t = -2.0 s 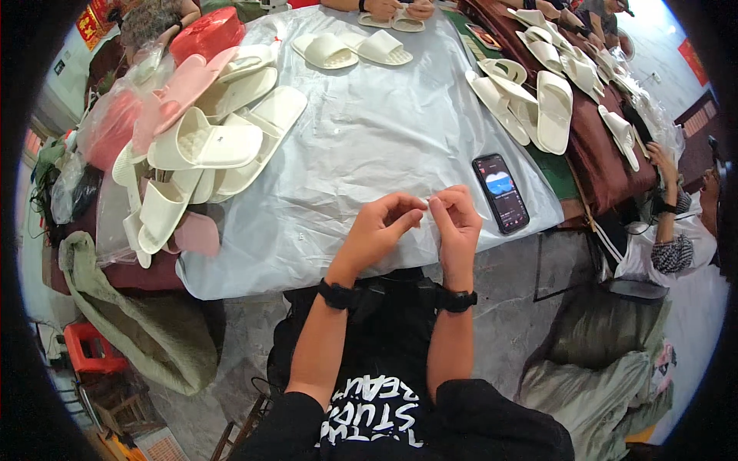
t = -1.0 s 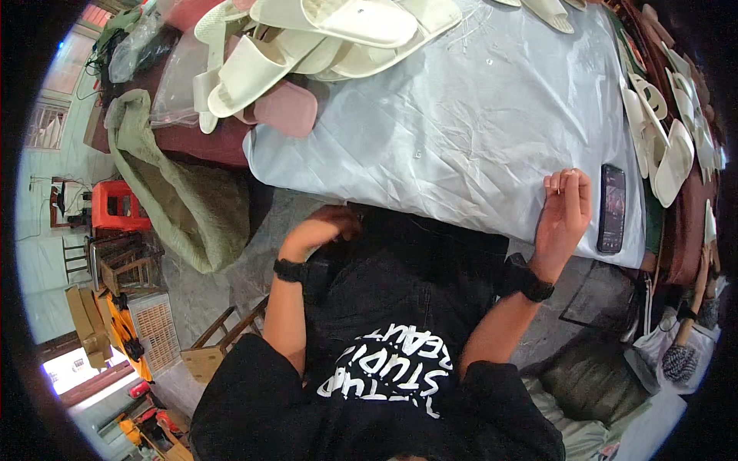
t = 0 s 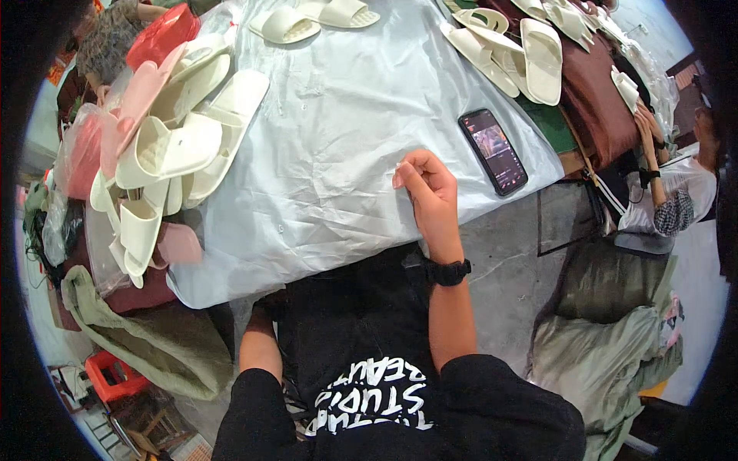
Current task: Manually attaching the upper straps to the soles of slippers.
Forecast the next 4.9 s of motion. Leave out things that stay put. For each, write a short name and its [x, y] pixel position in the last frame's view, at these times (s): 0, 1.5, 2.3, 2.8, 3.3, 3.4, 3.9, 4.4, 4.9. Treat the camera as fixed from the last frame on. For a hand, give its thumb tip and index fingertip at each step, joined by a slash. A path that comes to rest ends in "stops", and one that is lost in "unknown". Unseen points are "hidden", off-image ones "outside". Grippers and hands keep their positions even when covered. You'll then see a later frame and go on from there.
left hand: [294, 283]/[297, 279] [286, 291]/[290, 287] [239, 349]/[238, 353] [279, 370]/[278, 373] [260, 320]/[260, 319] [271, 319]/[268, 320] [375, 196]/[379, 177] [367, 188]/[372, 180] [371, 188]/[371, 187]
right hand: [406, 167]/[404, 169] [413, 168]/[410, 170] [423, 157]/[417, 157] [427, 159]/[421, 156] [422, 156]/[415, 152] [426, 158]/[420, 155] [404, 169]/[404, 172] [379, 184]/[385, 189] [379, 188]/[386, 191]

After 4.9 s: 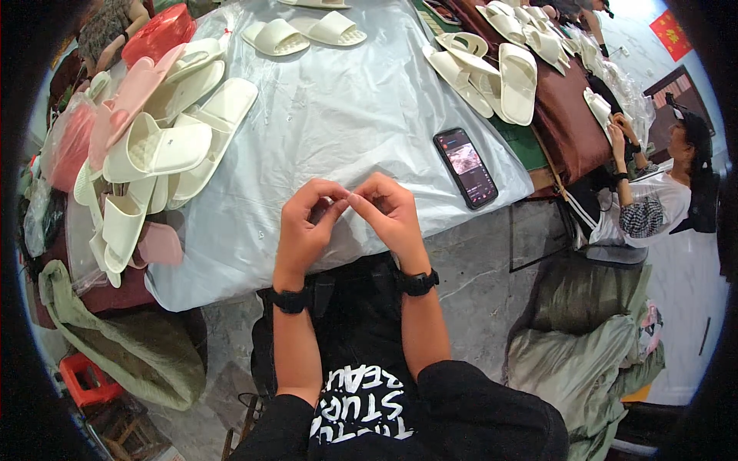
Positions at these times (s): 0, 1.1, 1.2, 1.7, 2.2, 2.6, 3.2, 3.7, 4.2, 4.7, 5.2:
cream slide slipper: [517, 84] [527, 81] [525, 81] [529, 80] [561, 30] outside [386, 105] [358, 138] [345, 145] [342, 141] [344, 153]
cream slide slipper: [467, 53] [467, 53] [467, 53] [467, 53] [492, 35] [383, 48] [337, 177] [318, 197] [331, 223] stops
left hand: [343, 199]/[342, 198] [331, 180]/[333, 184] [331, 181]/[332, 186] [326, 185]/[328, 189] [327, 185]/[328, 187] [284, 180]/[293, 175] [252, 197]/[261, 188] [279, 192]/[283, 191] [316, 205]/[313, 203] [299, 138]/[285, 112] [290, 145]/[296, 138]
right hand: [351, 199]/[357, 203] [517, 110]/[531, 118] [513, 108]/[520, 115] [550, 106]/[545, 102] [585, 72]/[585, 67] [576, 81]/[565, 63] [448, 147]/[444, 136] [411, 172]/[410, 161] [343, 220]/[338, 213] [398, 175]/[399, 178] [347, 149]/[345, 151]

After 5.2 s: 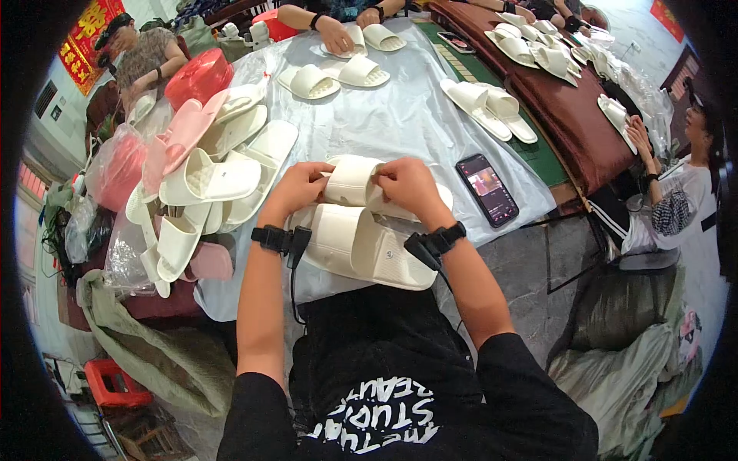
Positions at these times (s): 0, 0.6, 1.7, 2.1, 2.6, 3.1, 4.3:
cream slide slipper: [363, 245] [363, 245] [363, 245] [363, 245] [378, 244] [379, 245] [400, 239]
left hand: [331, 178]/[336, 173] [339, 180]/[345, 177] [303, 163]/[308, 159] [287, 184]/[293, 178] [329, 246]/[331, 229] [335, 242]/[337, 233] [349, 229]/[344, 223]
right hand: [381, 181]/[379, 182] [379, 190]/[375, 181] [424, 204]/[419, 195] [426, 224]/[423, 212] [378, 227]/[389, 205] [374, 227]/[389, 206] [353, 227]/[352, 220]

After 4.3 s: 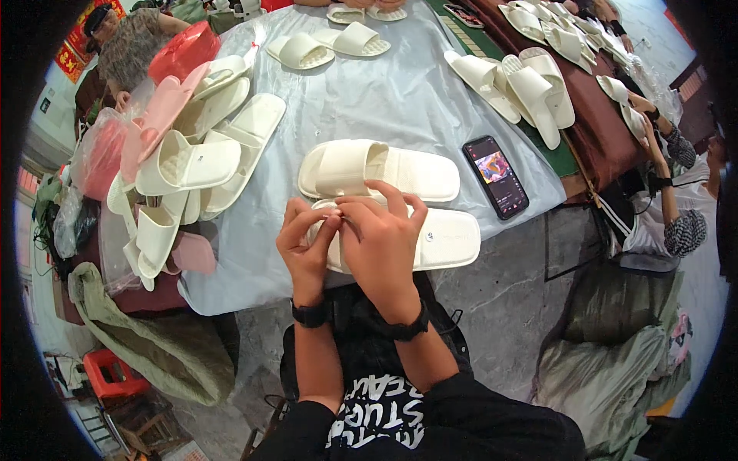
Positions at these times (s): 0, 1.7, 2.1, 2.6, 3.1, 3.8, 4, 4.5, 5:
left hand: [339, 218]/[334, 210] [323, 201]/[331, 200] [326, 204]/[332, 201] [329, 204]/[334, 201] [330, 204]/[336, 201] [334, 205]/[337, 201] stops
right hand: [344, 217]/[342, 209] [345, 224]/[347, 222] [345, 225]/[347, 221] [345, 223]/[348, 221] [347, 224]/[348, 221] [348, 224]/[350, 221] stops

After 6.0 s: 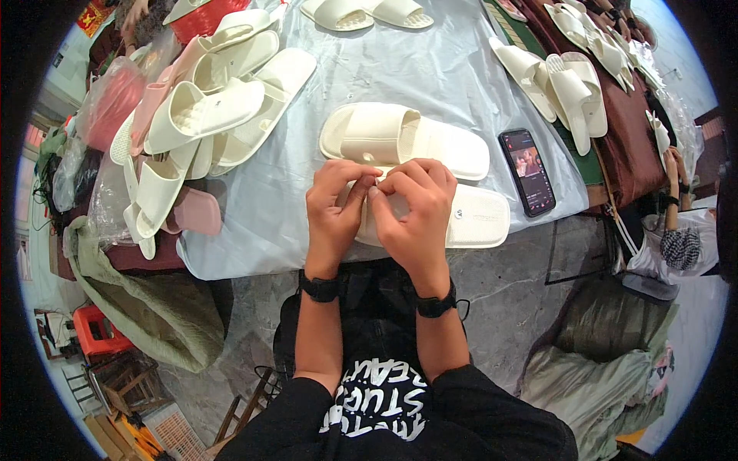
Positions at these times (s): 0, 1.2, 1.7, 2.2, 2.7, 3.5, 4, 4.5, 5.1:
cream slide slipper: [204, 113] [204, 113] [204, 113] [207, 110] [203, 90] [214, 57] [203, 63] [208, 67] [208, 67]
cream slide slipper: [161, 191] [161, 191] [161, 191] [161, 191] [154, 163] [169, 114] [152, 127] [177, 128] [177, 128]
cream slide slipper: [133, 214] [133, 214] [133, 214] [133, 214] [133, 214] [133, 214] [133, 214] [138, 187] hidden
cream slide slipper: [268, 105] [268, 105] [268, 105] [268, 105] [258, 93] [277, 66] [269, 68] stops
pink slide slipper: [163, 90] [163, 90] [163, 90] [163, 90] [137, 101] [126, 88] [94, 98] stops
left hand: [371, 179]/[373, 172] [380, 181]/[382, 173] [377, 178]/[375, 167] [244, 147]/[186, 113] [220, 110]/[195, 90] [221, 74]/[199, 60] [208, 80]/[187, 65] [157, 168]/[131, 169] [129, 90]/[121, 77]

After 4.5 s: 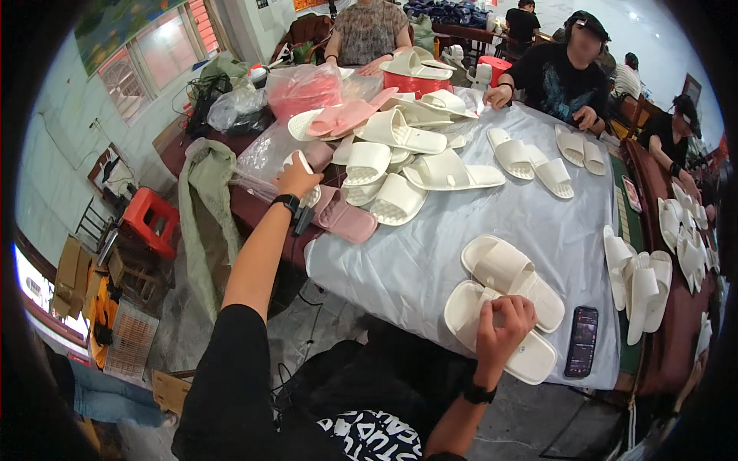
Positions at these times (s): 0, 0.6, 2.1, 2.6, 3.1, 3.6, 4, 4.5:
cream slide slipper: [513, 278] [513, 278] [513, 278] [520, 278] [498, 230] [423, 50] [409, 77] hidden
cream slide slipper: [499, 332] [499, 332] [499, 332] [506, 328] [506, 275] [406, 60] [399, 89] [405, 93]
cream slide slipper: [304, 176] hidden [359, 150] stops
left hand: [321, 174]/[298, 155] [346, 106]/[346, 90] [470, 313]/[505, 265] [478, 303]/[505, 262] [471, 241]/[484, 218] [373, 53]/[370, 48] [374, 82]/[363, 80] [387, 86]/[385, 77]
right hand: [489, 307]/[493, 309] [489, 306]/[492, 312] [501, 309]/[503, 309] [600, 366]/[597, 363] [598, 372]/[591, 369] [536, 312]/[532, 312] [533, 314]/[529, 316] [525, 305]/[523, 307]

